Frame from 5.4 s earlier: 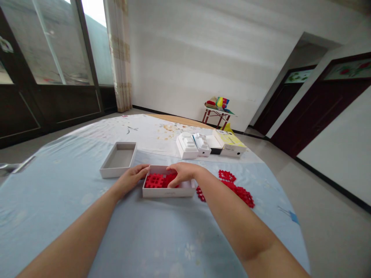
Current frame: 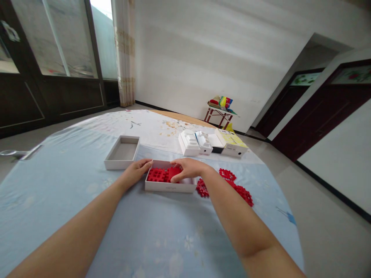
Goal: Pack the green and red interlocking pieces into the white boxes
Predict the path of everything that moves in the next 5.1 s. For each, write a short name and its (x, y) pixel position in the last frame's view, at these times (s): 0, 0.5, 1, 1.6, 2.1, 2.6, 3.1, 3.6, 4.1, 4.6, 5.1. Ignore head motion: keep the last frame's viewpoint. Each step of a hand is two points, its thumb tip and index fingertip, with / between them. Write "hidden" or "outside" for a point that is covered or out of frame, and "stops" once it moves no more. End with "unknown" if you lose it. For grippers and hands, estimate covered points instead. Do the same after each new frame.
red square interlocking tiles: hidden hidden hidden hidden hidden (218, 182) (219, 176) (216, 183) (216, 171) (172, 168) (167, 168)
left hand: (156, 162)/(158, 162) (156, 162)/(159, 163) (156, 163)/(158, 162) (160, 168)/(160, 162) (159, 164)/(159, 161) (153, 158)/(154, 161) (156, 158)/(156, 162) (156, 158)/(157, 162) (155, 158)/(157, 163) stops
right hand: (174, 182)/(169, 165) (180, 175)/(175, 170) (176, 176)/(175, 172) (178, 178)/(175, 173) (193, 168)/(191, 161) (219, 178)/(215, 170) (220, 183)/(216, 168) (219, 193)/(212, 176) (215, 180)/(213, 164) (171, 181)/(170, 161) (163, 180)/(163, 162)

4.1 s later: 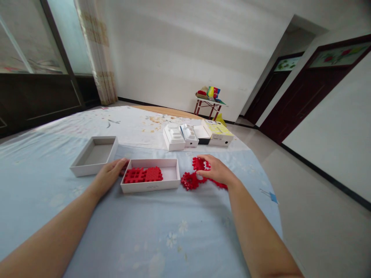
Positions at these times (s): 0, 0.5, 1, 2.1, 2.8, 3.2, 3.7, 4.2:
red square interlocking tiles: (201, 164) (151, 167) (146, 168) (155, 173) stops
left hand: (129, 159)/(135, 164) (128, 160)/(133, 167) (126, 160)/(131, 168) (135, 166)/(137, 162) (129, 159)/(134, 162) stops
right hand: (198, 173)/(196, 157) (146, 182)/(146, 160) (138, 182)/(138, 162) (153, 181)/(150, 171) (187, 185)/(185, 170) (195, 184)/(187, 168) (193, 189)/(185, 173) (192, 190)/(183, 174)

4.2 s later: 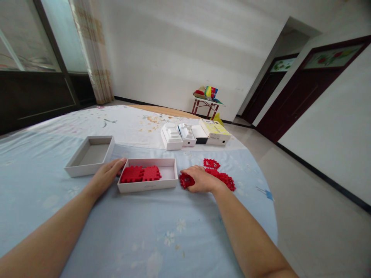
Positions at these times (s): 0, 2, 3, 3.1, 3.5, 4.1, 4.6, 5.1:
red interlocking frame pieces: (187, 180) (168, 174) (168, 174) (168, 174) hidden hidden hidden hidden
red hollow interlocking piece: hidden (183, 169) (190, 168) (189, 161) (169, 169) (166, 172) stops
right hand: (190, 189)/(181, 173) (183, 175)/(177, 171) (190, 173)/(188, 164) (189, 169)/(186, 157) (170, 179)/(162, 164) (170, 169)/(162, 166) (171, 171)/(161, 169) (206, 158)/(205, 153)

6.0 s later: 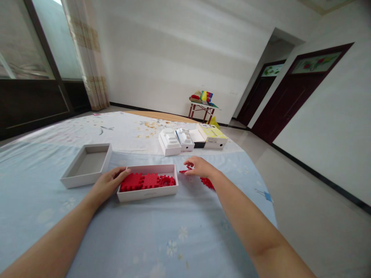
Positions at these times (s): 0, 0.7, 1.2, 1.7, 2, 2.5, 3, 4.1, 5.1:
red interlocking window pieces: (187, 169) (185, 172) (182, 175) (167, 174) (166, 176) stops
bunch of red interlocking pieces: hidden hidden hidden hidden hidden hidden hidden (216, 181) (203, 175)
right hand: (186, 172)/(185, 164) (188, 179)/(184, 165) (184, 183)/(179, 168) (171, 183)/(161, 165) (170, 185)/(159, 171) (169, 177)/(160, 173) (191, 163)/(186, 158) (216, 193)/(219, 182) (204, 191)/(204, 163)

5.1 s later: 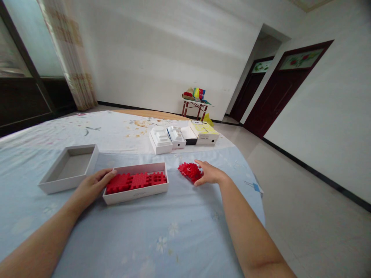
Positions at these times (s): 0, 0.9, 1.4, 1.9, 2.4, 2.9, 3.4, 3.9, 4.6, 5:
red interlocking window tile: hidden (197, 170) (171, 163) (158, 178) stops
bunch of red interlocking pieces: (190, 171) (188, 172) (188, 172) (188, 172) (188, 172) (189, 170) (191, 170) (190, 169) (181, 170) (182, 171)
right hand: (195, 187)/(195, 160) (195, 176)/(198, 167) (163, 169)/(169, 162) (154, 172)/(158, 173) (191, 164)/(190, 161) (189, 177)/(196, 167) (199, 173)/(199, 162) (194, 167)/(195, 159) (179, 177)/(187, 168) (185, 175)/(189, 169)

